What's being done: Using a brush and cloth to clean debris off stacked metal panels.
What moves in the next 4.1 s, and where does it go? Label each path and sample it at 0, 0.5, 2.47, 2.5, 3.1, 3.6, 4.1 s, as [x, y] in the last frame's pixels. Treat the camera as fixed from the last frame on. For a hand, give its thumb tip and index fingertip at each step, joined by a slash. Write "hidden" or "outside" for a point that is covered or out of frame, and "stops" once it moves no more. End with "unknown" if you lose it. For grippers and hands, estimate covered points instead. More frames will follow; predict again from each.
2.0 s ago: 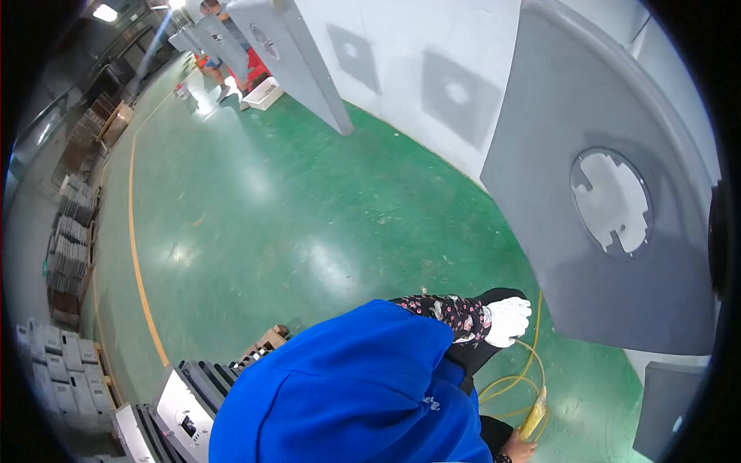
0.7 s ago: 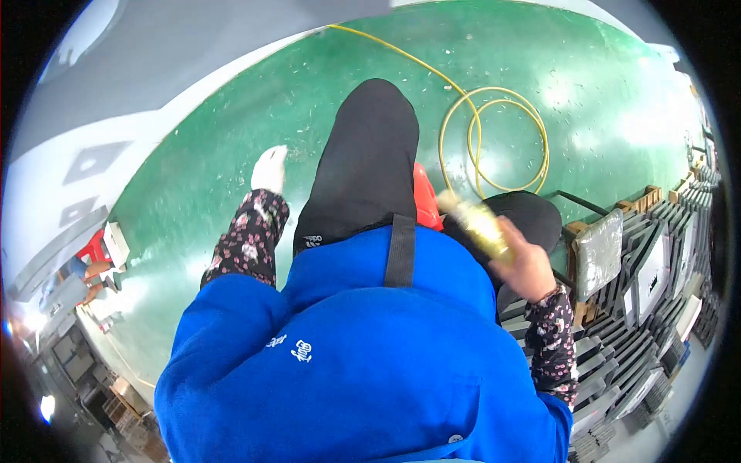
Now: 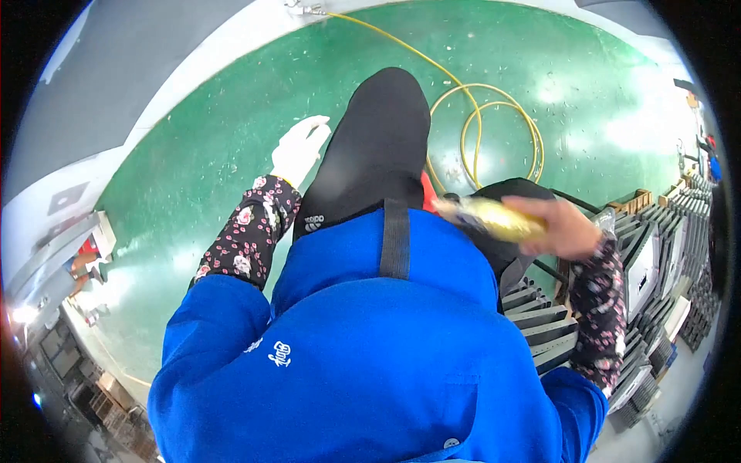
yellow tape-wrapped air blow gun with hose: [492, 218] [592, 252] [498, 206] [498, 207] [460, 212] [458, 199] [463, 208]
left hand: [325, 129]/[326, 122] [361, 106]/[361, 89] [379, 123]/[373, 109] [380, 124]/[375, 110] [454, 225]/[475, 206] [440, 218]/[441, 194] [466, 196]/[474, 171]
right hand: [529, 243]/[512, 195] [599, 281]/[610, 244] [498, 237]/[510, 213] [497, 236]/[509, 213] [468, 225]/[471, 218] [491, 228]/[535, 222] [443, 236]/[481, 229]

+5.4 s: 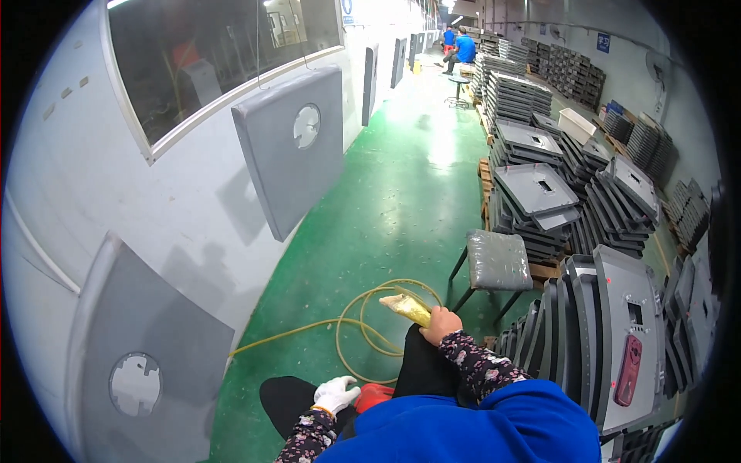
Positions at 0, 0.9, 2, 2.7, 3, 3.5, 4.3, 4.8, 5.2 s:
yellow tape-wrapped air blow gun with hose: [409, 308] [421, 299] stops
right hand: [421, 331]/[435, 317] [429, 319]/[446, 308] stops

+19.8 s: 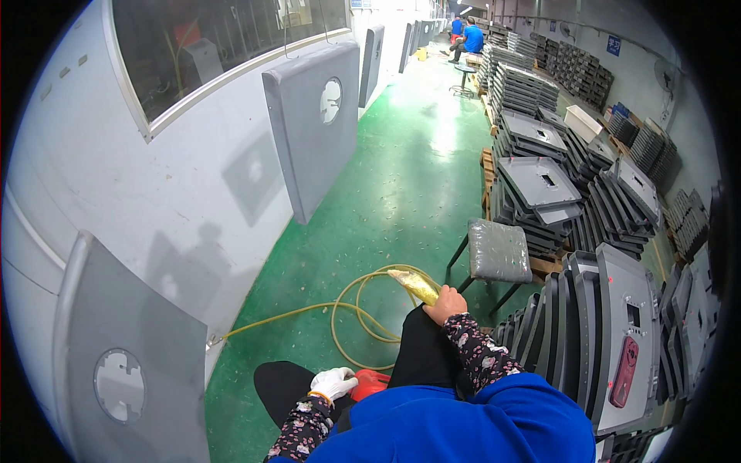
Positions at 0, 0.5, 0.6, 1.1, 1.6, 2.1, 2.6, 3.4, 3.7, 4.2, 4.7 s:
yellow tape-wrapped air blow gun with hose: [416, 287] [416, 287] [415, 287] [416, 287] [416, 285] [434, 271] [439, 259] [448, 270] [444, 272] [436, 278] [437, 274]
left hand: [356, 381]/[352, 377] [356, 381]/[352, 377] [356, 381]/[352, 377] [355, 381]/[352, 377] [357, 380]/[353, 376] [320, 356]/[310, 354] [309, 362]/[302, 362] stops
right hand: [426, 307]/[444, 293] [426, 307]/[444, 293] [426, 307]/[444, 293] [426, 306]/[443, 294] [426, 304]/[444, 291] [434, 290]/[450, 277] [444, 283]/[452, 263] [449, 286]/[466, 283] unknown

